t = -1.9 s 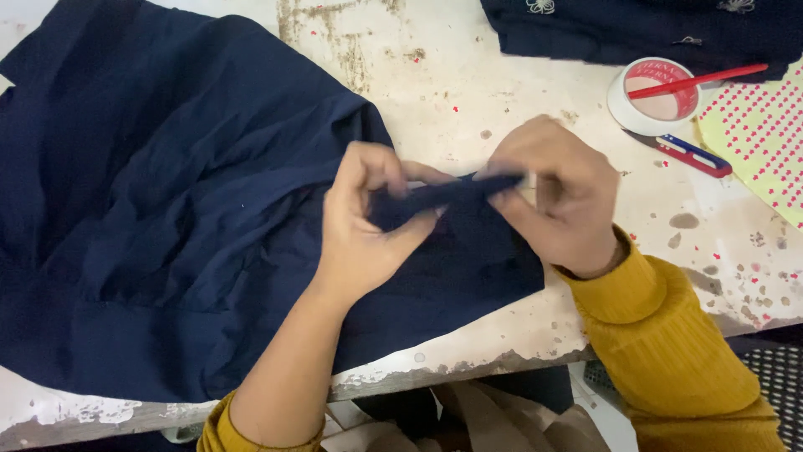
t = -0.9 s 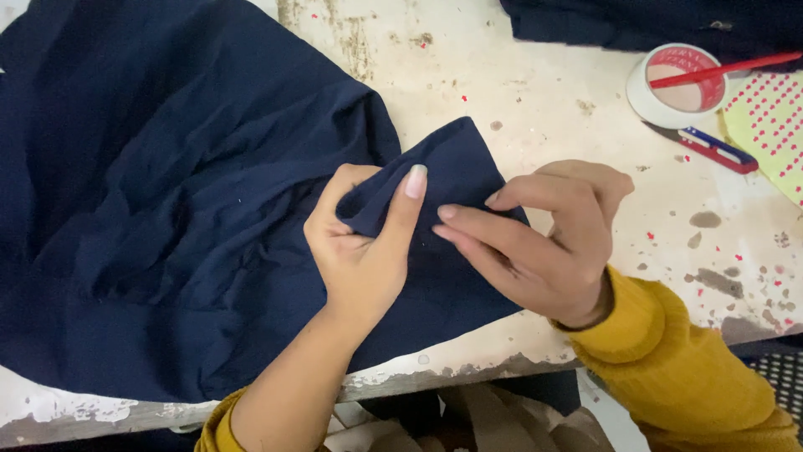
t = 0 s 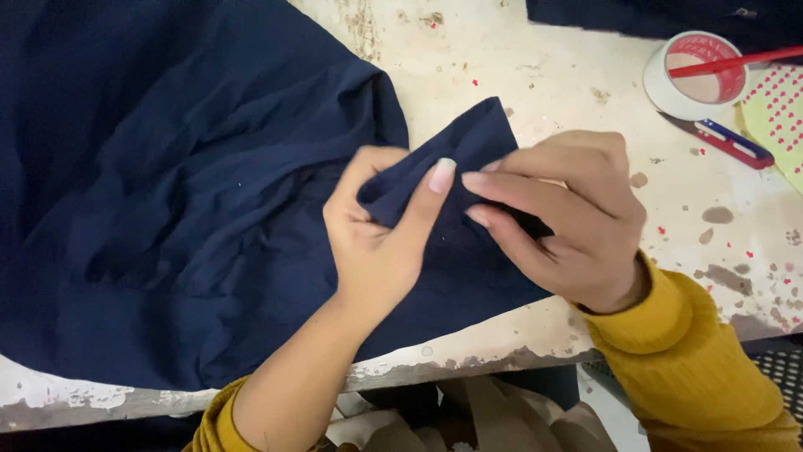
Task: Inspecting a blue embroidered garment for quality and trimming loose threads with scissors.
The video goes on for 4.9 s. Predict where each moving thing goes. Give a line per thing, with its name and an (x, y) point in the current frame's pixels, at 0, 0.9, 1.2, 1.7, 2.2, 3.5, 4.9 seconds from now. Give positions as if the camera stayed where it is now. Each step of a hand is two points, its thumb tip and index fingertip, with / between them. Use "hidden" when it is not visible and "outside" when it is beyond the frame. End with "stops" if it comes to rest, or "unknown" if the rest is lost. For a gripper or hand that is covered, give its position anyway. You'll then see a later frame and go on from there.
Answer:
navy blue long-sleeved garment: (236, 195) (261, 193) (264, 193) (265, 190) (262, 191) (259, 195) (264, 187)
left hand: (443, 170)/(426, 180) (491, 210)/(435, 126) (486, 215)/(433, 103) (486, 218)/(426, 99) (480, 219)/(415, 95) (476, 206)/(403, 81) (495, 233)/(413, 96)
right hand: (476, 200)/(477, 182) (500, 168)/(501, 173) (519, 161)/(523, 178) (529, 162)/(530, 177) (540, 153)/(533, 161) (489, 185)/(488, 186) (515, 201)/(522, 205)

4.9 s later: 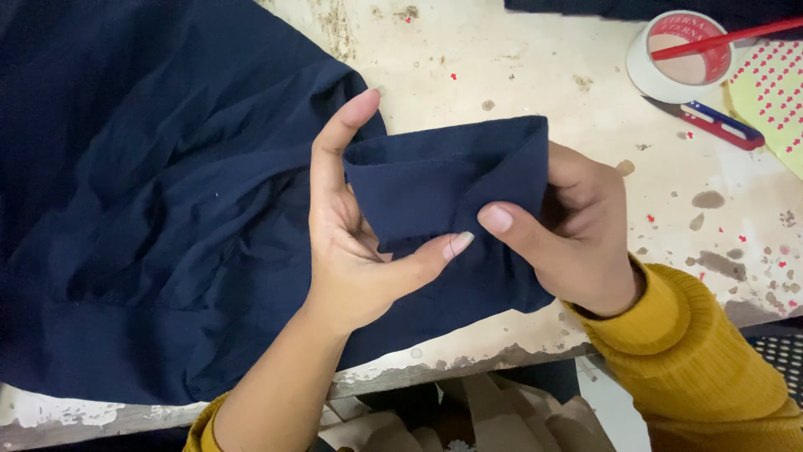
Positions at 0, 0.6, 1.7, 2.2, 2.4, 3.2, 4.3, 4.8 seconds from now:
navy blue long-sleeved garment: (223, 205) (219, 205) (196, 208) (208, 205) (212, 204) (214, 203) (221, 202) (221, 203)
red and blue thread snips: (708, 121) (708, 121) (615, 107) (487, 156) (492, 156) (500, 175) (535, 151) (544, 133)
left hand: (466, 239)/(375, 101) (440, 180)/(367, 97) (437, 190)/(355, 97) (445, 195)/(363, 98) (448, 197)/(366, 99) (449, 198)/(362, 98) (410, 166)/(371, 139) (465, 218)/(400, 122)
right hand: (487, 203)/(497, 207) (682, 87)/(686, 81) (630, 117)/(614, 83) (484, 175)/(516, 140) (485, 172)/(518, 142) (482, 202)/(526, 151) (465, 182)/(477, 188) (472, 165)/(495, 176)

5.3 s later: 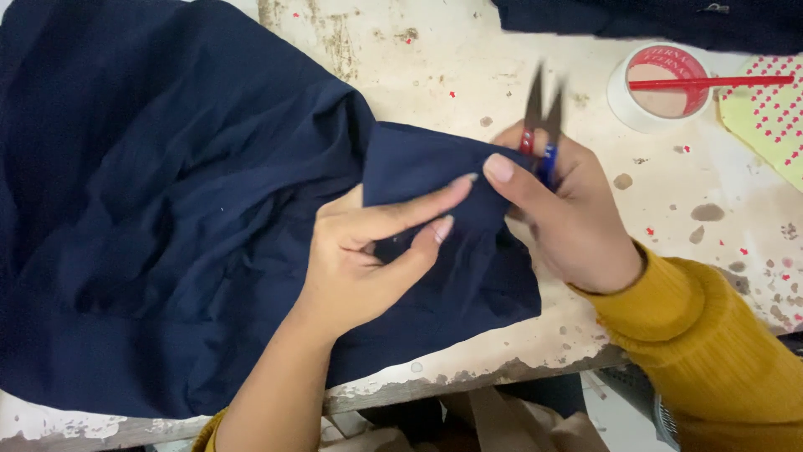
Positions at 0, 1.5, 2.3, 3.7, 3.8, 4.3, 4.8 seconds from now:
red and blue thread snips: (541, 134) (494, 187) (490, 187) (557, 137) (557, 137) (543, 147) (546, 148)
left hand: (444, 222)/(461, 191) (428, 212)/(405, 148) (428, 209)/(404, 144) (385, 192)/(398, 123) (385, 191)/(399, 124) (399, 194)/(400, 123) (451, 213)/(426, 130)
right hand: (497, 163)/(502, 161) (487, 206)/(503, 165) (487, 200)/(479, 172) (503, 166)/(558, 191) (502, 167)/(557, 190) (490, 168)/(524, 180) (489, 165)/(493, 139)

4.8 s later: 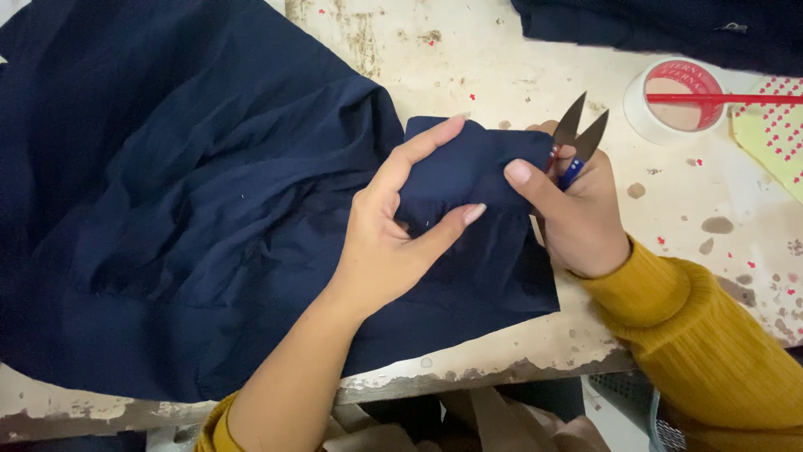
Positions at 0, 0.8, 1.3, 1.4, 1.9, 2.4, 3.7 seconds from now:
red and blue thread snips: (570, 151) (579, 147) (570, 181) (564, 233) (542, 288) (542, 296) (578, 170)
left hand: (478, 208)/(459, 125) (476, 210)/(418, 130) (461, 197)/(435, 172) (440, 189)/(427, 215) (445, 211)/(414, 262) (442, 214)/(406, 272) (473, 210)/(459, 164)
right hand: (512, 165)/(517, 140) (506, 161)/(532, 172) (499, 186)/(516, 187) (498, 210)/(497, 219) (479, 248)/(499, 251) (484, 253)/(488, 260) (503, 164)/(533, 145)

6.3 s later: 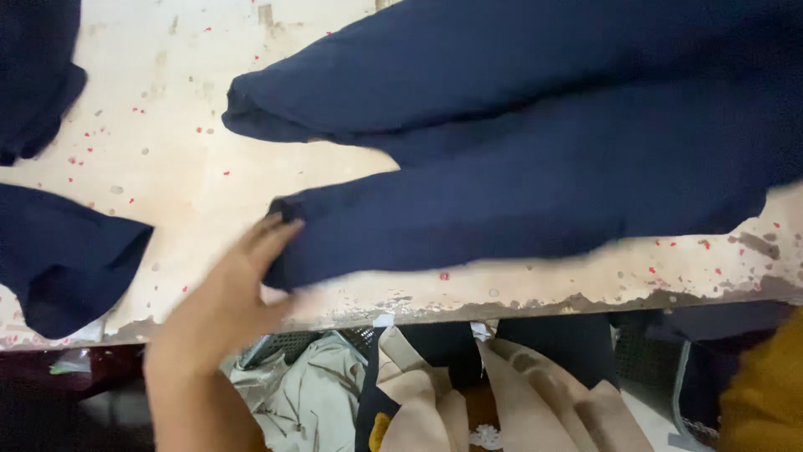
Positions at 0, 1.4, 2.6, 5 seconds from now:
navy blue long-sleeved garment: (590, 126) (551, 154) (546, 157) (553, 150)
left hand: (287, 291)/(294, 217) (306, 299)/(303, 265) (289, 289)/(307, 275) (268, 234)/(258, 241)
right hand: (700, 137)/(685, 85) (580, 165)/(574, 124) stops

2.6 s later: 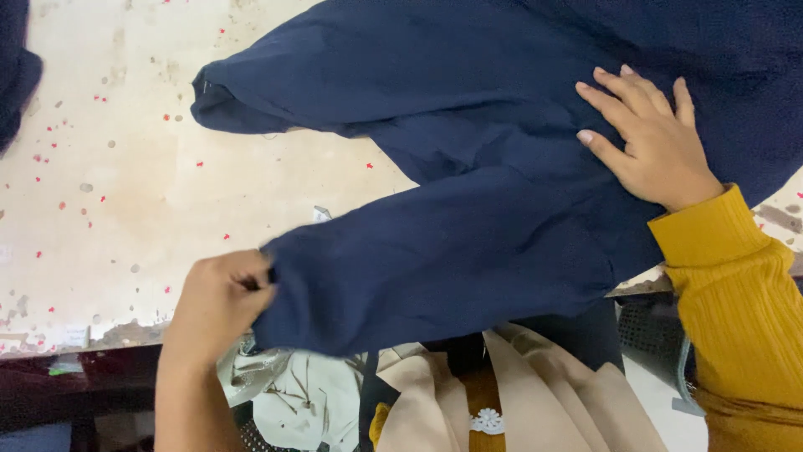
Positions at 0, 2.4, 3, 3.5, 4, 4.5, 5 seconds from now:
navy blue long-sleeved garment: (546, 132) (554, 124) (557, 118) (557, 111) (552, 124) (549, 132) (545, 134)
left hand: (271, 288)/(290, 273) (237, 235)/(227, 244) (403, 284)/(363, 198) (404, 247)/(425, 228) (465, 281)/(475, 259) (449, 233)/(433, 284) (440, 241)/(415, 299)
right hand: (583, 136)/(578, 89) (586, 131)/(582, 91) (443, 221)/(438, 193) (501, 208)/(494, 189) (494, 248)/(473, 240) (530, 266)/(520, 225) (519, 258)/(511, 236)

